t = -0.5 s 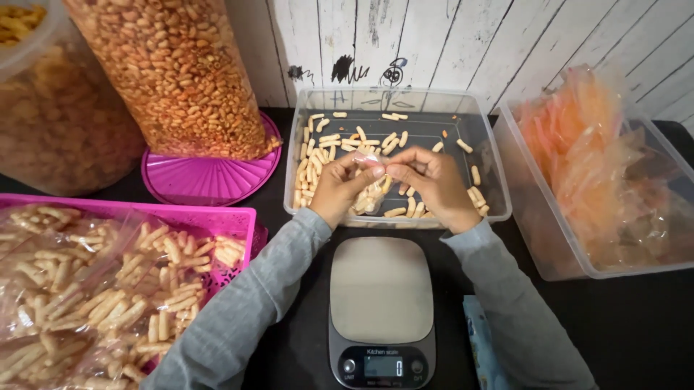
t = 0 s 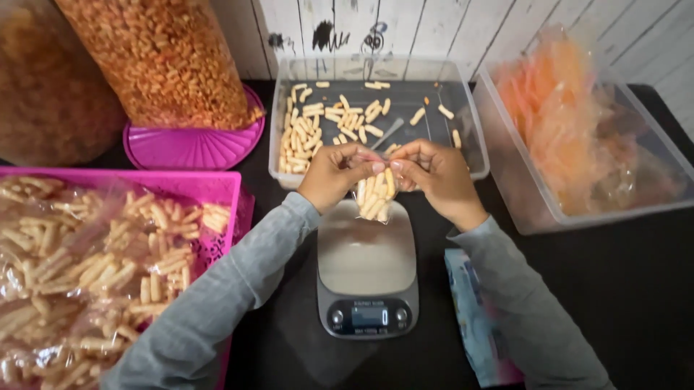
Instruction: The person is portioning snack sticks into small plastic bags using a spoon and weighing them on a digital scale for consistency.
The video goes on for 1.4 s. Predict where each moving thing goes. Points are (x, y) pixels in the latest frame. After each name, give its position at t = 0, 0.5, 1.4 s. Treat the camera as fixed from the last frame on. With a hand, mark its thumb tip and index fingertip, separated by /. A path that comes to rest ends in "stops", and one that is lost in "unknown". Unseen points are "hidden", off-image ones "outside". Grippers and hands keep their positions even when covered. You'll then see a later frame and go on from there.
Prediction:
small clear bag of snack sticks: (375, 193) (373, 257) (373, 254)
left hand: (383, 169)/(382, 161) (366, 237)/(368, 227) (350, 228)/(353, 206)
right hand: (395, 163)/(394, 157) (379, 228)/(376, 222) (399, 212)/(394, 202)

